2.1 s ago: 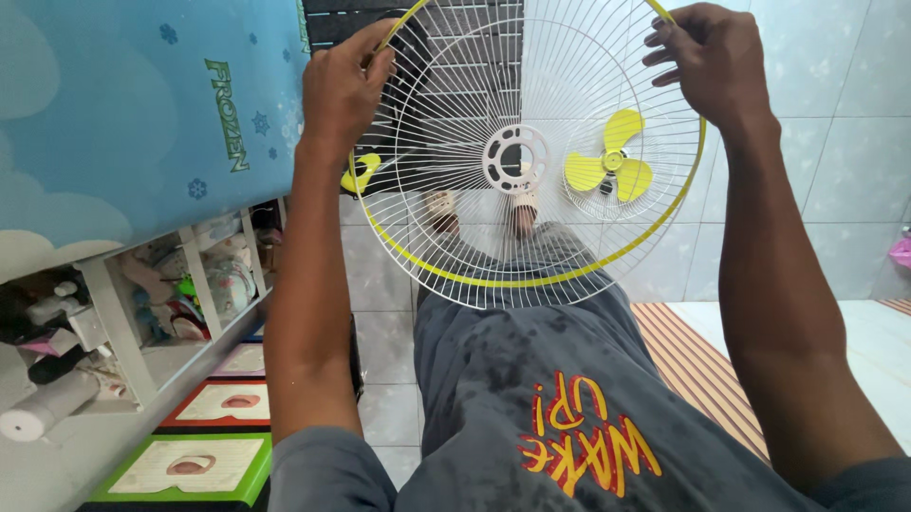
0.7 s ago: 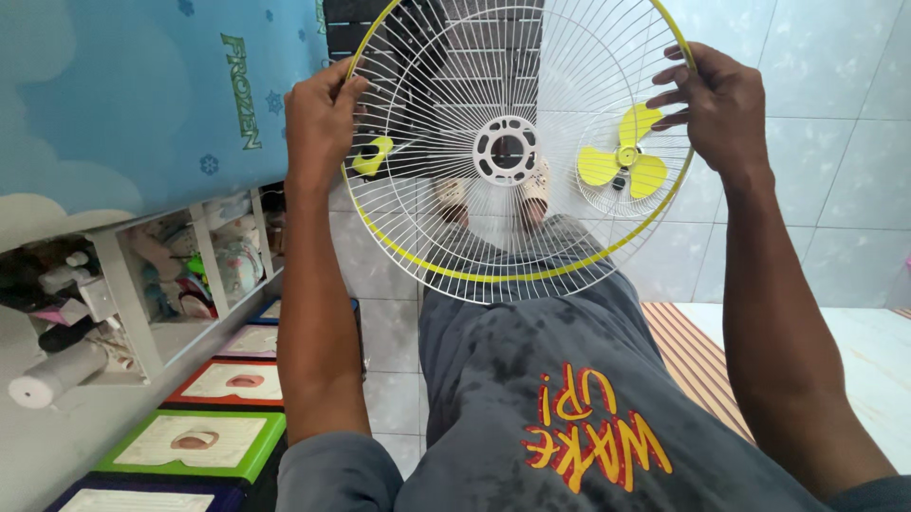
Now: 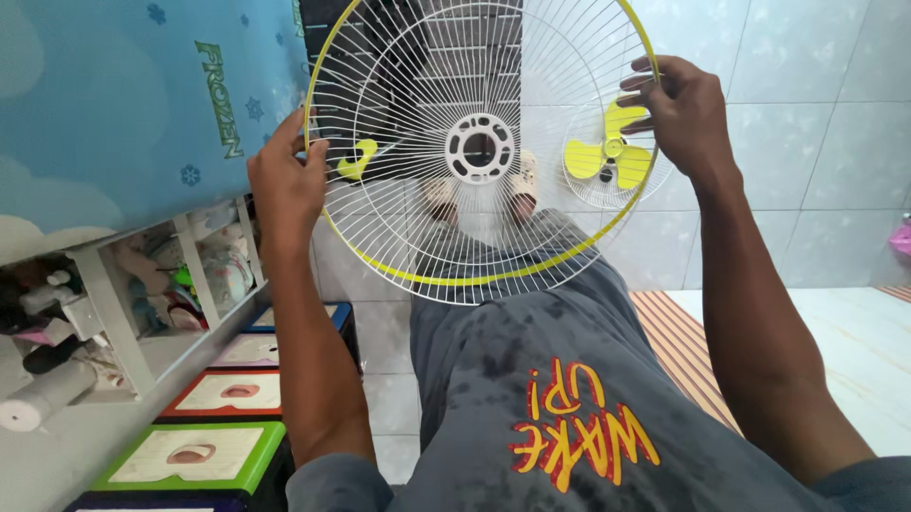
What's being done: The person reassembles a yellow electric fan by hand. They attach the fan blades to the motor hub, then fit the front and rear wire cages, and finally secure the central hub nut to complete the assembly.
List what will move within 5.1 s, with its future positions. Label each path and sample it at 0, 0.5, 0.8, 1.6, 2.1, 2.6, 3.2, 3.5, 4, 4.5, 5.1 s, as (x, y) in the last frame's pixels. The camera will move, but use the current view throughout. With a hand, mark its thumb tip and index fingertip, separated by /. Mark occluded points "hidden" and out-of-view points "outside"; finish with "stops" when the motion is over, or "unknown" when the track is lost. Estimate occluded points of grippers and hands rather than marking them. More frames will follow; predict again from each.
white wire fan cage with yellow rim: (478, 144) (473, 147) (472, 142) (475, 142) (470, 138) (471, 129) (451, 92) (454, 64) (490, 70) (493, 71) (513, 69)
left hand: (323, 144)/(304, 106) (324, 190)/(297, 137) (320, 192)/(295, 131) (326, 190)/(303, 130) (322, 193)/(298, 133) (322, 183)/(293, 124) (285, 153)/(248, 88) (253, 116)/(218, 39) (338, 133)/(297, 80) (352, 139)/(311, 93) (377, 145)/(342, 99)
right hand: (642, 84)/(637, 69) (631, 162)/(635, 120) (629, 166)/(638, 157) (630, 172)/(621, 157) (599, 208)/(605, 180) (592, 208)/(600, 188) (561, 210)/(575, 176) (569, 194)/(584, 152) (600, 176)/(617, 147) (584, 193)/(629, 145) (582, 197)/(600, 173)

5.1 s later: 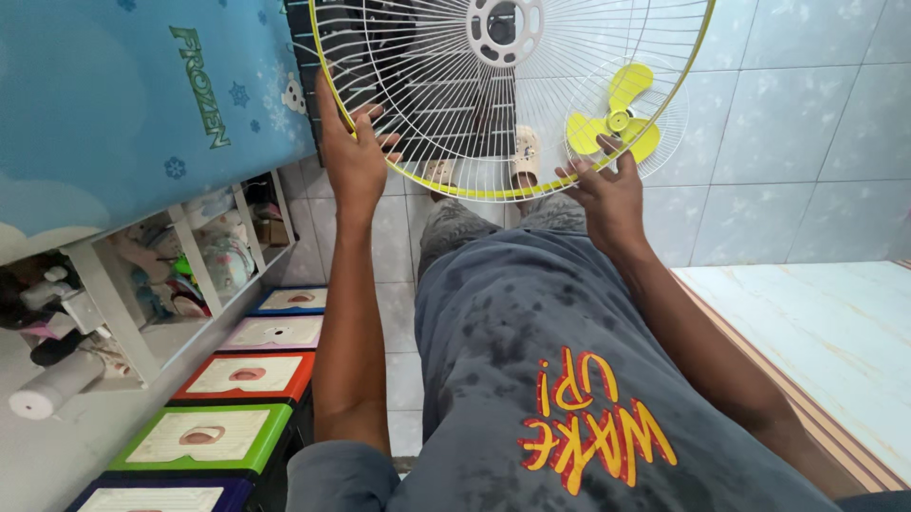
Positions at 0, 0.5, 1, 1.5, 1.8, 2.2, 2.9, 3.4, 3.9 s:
white wire fan cage with yellow rim: (504, 27) (500, 18) (513, 11) (527, 9) (519, 12) (519, 13) (505, 16) (500, 19) (497, 22)
left hand: (361, 117)/(320, 68) (371, 122)/(327, 80) (381, 117)/(338, 76) (394, 116)/(353, 76) (395, 128)/(348, 93) (393, 128)/(347, 91) (384, 135)/(336, 99) (384, 138)/(338, 103) (379, 141)/(334, 107)
right hand: (582, 166)/(601, 140) (580, 156)/(610, 119) (576, 155)/(585, 143) (581, 151)/(599, 143) (603, 149)/(604, 141) (596, 150)/(604, 132) (600, 151)/(610, 121) (625, 134)/(623, 125) (589, 152)/(608, 144)

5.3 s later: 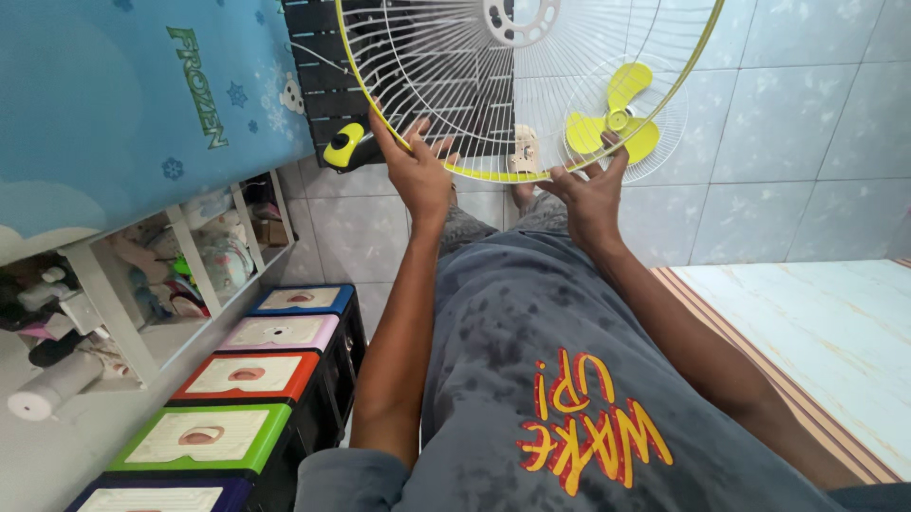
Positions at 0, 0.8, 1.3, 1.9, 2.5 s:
white wire fan cage with yellow rim: (521, 11) (549, 5) (560, 6) (556, 6) (558, 33)
left hand: (416, 137)/(371, 104) (448, 131)/(401, 101) (460, 128)/(412, 97) (467, 135)/(419, 107) (406, 129)/(371, 84)
right hand: (557, 173)/(602, 134) (556, 159)/(588, 137) (565, 155)/(598, 134) (568, 155)/(596, 143) (706, 109)/(750, 78)

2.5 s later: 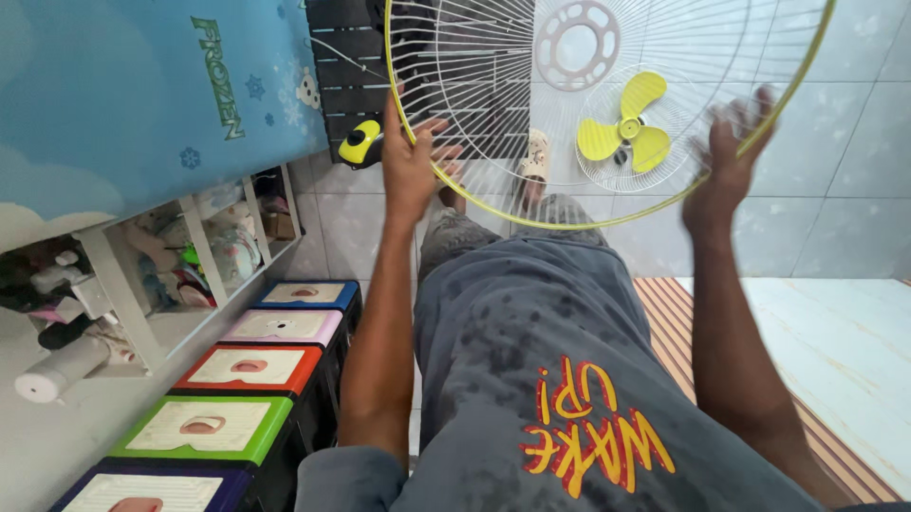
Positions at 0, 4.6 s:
white wire fan cage with yellow rim: (579, 46) (543, 96)
left hand: (424, 133)/(392, 88) (423, 197)/(414, 178)

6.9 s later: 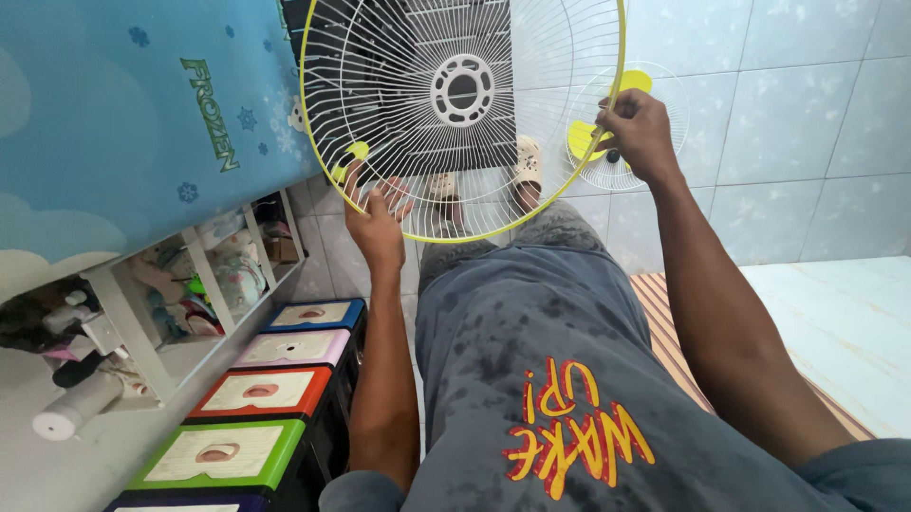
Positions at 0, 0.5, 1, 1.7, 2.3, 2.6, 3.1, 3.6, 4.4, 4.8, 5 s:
white wire fan cage with yellow rim: (461, 88) (462, 137) (459, 143) (478, 139) (494, 136) (499, 112) (502, 123) (507, 136) (496, 116) (457, 113) (421, 89)
left hand: (375, 190)/(356, 164) (386, 236)/(368, 212) (385, 242)/(368, 216) (389, 217)/(379, 192) (395, 196)/(389, 169) (387, 156)/(386, 127) (374, 144)/(382, 115) (380, 147)/(388, 118) (384, 169)/(359, 135) (351, 186)/(327, 154) (301, 146)/(280, 117)
right hand: (600, 114)/(602, 106) (588, 142)/(601, 130) (598, 116)/(602, 116) (615, 77)/(622, 66) (628, 65)/(640, 63) (634, 18)/(638, 24) (632, 39)/(641, 41) (625, 22)/(633, 32) (637, 7)/(628, 8) (590, 30)/(584, 5) (565, 37)/(561, 4)

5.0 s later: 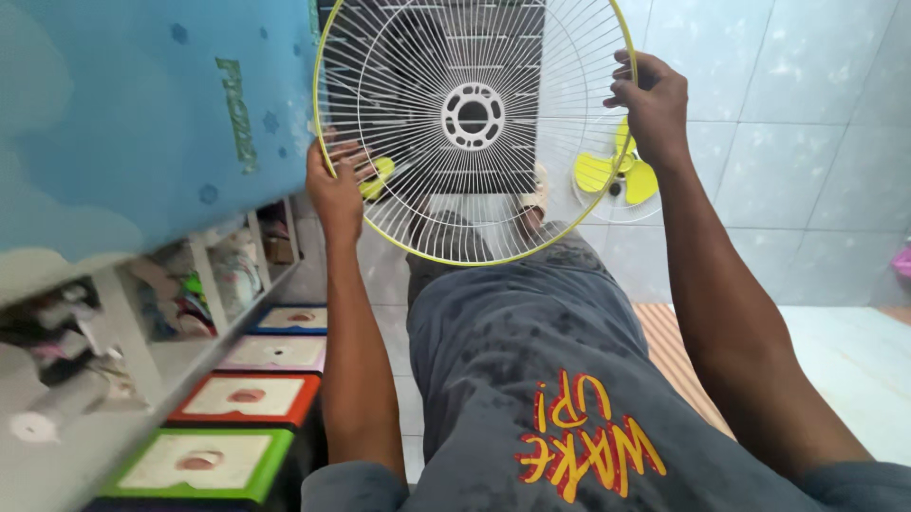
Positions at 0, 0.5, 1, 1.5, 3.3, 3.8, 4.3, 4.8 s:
white wire fan cage with yellow rim: (473, 115) (385, 15) outside (395, 0) outside (401, 2) outside outside
left hand: (346, 157)/(331, 127) (246, 15)/outside (266, 8)/outside (272, 13)/outside (281, 30)/outside (283, 30)/outside (293, 35)/(276, 3) (291, 23)/outside
right hand: (619, 82)/(619, 51) (510, 62)/outside (511, 41)/(527, 6) (512, 43)/(523, 9) (518, 1)/outside unknown

